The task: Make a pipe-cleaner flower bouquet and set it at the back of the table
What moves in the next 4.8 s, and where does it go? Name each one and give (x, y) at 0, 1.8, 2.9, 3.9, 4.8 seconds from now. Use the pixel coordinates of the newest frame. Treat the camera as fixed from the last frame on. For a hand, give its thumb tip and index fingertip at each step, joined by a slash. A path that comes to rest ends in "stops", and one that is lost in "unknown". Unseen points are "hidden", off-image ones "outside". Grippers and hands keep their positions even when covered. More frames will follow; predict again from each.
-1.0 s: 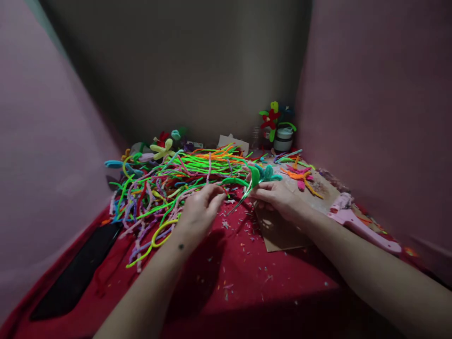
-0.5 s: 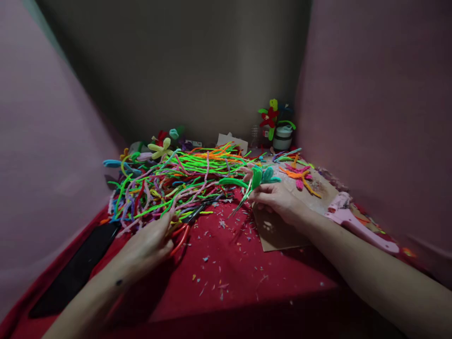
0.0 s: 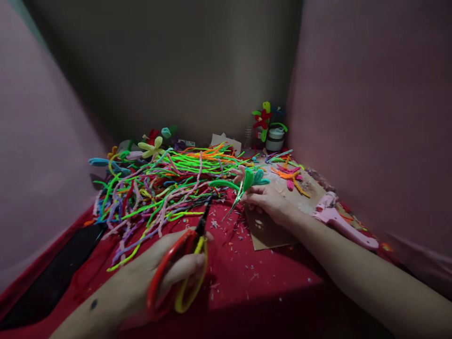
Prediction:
red and yellow scissors: (189, 252) (187, 232) (172, 238) stops
pink and teal pipe-cleaner bouquet: (244, 183) (245, 187) (247, 189) (250, 193) (244, 175)
left hand: (207, 255)/(207, 260) (180, 235)/(179, 240) (240, 212)/(241, 215) (235, 211)/(231, 215) (238, 211)/(241, 211)
right hand: (243, 200)/(245, 204) (246, 204)/(245, 209) (239, 200)/(244, 210) (264, 213)/(261, 218) (237, 199)/(233, 204)

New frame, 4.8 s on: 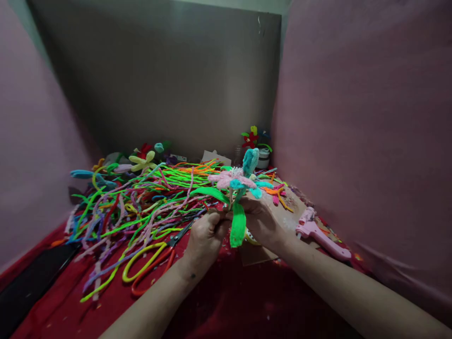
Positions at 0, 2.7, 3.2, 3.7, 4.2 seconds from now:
pink and teal pipe-cleaner bouquet: (234, 190) (218, 188) (210, 203) (221, 192) (233, 189)
left hand: (228, 225)/(231, 225) (214, 218)/(216, 210) unknown
right hand: (228, 213)/(223, 218) (228, 204)/(229, 219) (224, 213)/(230, 235) (235, 203)/(225, 206) (242, 198)/(240, 197)

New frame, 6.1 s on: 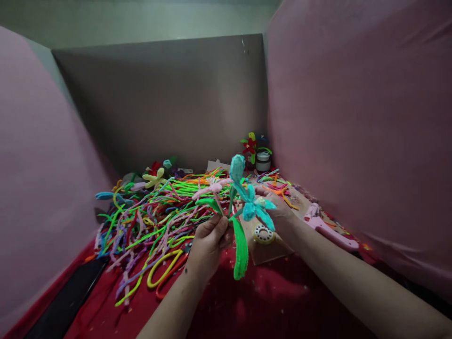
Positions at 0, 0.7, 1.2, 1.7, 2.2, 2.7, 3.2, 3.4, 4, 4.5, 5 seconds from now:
pink and teal pipe-cleaner bouquet: (234, 202) (237, 206) (234, 201) (231, 199) (230, 193) (232, 195) (232, 197) (232, 196) (231, 198) (242, 200) (236, 193)
right hand: (246, 200)/(246, 196) (247, 194)/(237, 199) (239, 213)/(238, 213) (230, 217)/(234, 224) (234, 212)/(239, 217) (241, 213)/(239, 211) (235, 214)/(238, 223) (238, 211)/(227, 217) (235, 219)/(230, 219) (263, 167)/(259, 161) (236, 181)/(235, 170)

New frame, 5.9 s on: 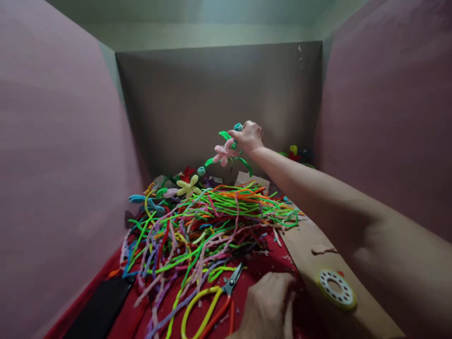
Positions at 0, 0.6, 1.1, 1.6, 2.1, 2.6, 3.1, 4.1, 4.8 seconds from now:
pink and teal pipe-cleaner bouquet: (229, 151) (218, 170) (223, 171) (227, 171) stops
right hand: (230, 131)/(239, 132) (216, 160)/(223, 159) (225, 166)/(230, 165) (248, 161)/(247, 163) (290, 241)/(285, 248) (287, 263)/(289, 271) (283, 277)/(284, 282) (282, 284)/(283, 289) (282, 291)/(285, 300)

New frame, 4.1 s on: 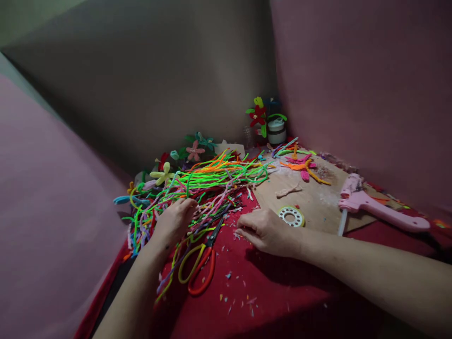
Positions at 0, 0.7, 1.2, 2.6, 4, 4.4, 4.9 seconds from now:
red pipe cleaner: hidden hidden hidden hidden (222, 218) (242, 205) (245, 223)
left hand: (196, 208)/(197, 209) (203, 219)/(205, 222) (193, 208)/(195, 209) (204, 214)/(206, 210) (221, 243)/(219, 253) (240, 252)/(230, 265) (208, 233)/(207, 241)
right hand: (238, 232)/(242, 234) (239, 236)/(244, 241) (239, 237)/(242, 241) (238, 242)/(241, 245) (231, 230)/(235, 241) (239, 202)/(238, 209) (247, 192)/(247, 196)

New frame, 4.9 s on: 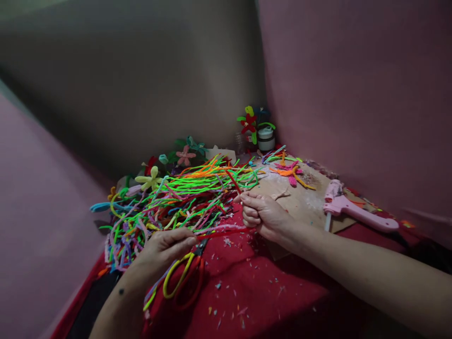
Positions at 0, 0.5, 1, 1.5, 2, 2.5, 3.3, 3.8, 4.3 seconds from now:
red pipe cleaner: (237, 229) (225, 228) (226, 216) (220, 221) (214, 218) (219, 212) (212, 209) (209, 206) (205, 206)
left hand: (198, 241)/(196, 250) (202, 208)/(199, 212) (220, 197)/(219, 199) (208, 200)/(210, 205) (203, 199)/(206, 204) (221, 214)/(219, 204) (224, 213)/(221, 215) (228, 218)/(229, 220) (223, 212)/(221, 220)
right hand: (239, 198)/(239, 202) (236, 203)/(235, 208) (229, 216)/(231, 222) (228, 230)/(235, 239) (224, 235)/(223, 244) (225, 222)/(232, 235) (229, 227)/(231, 231) (226, 227)/(231, 233) (224, 236)/(234, 239)

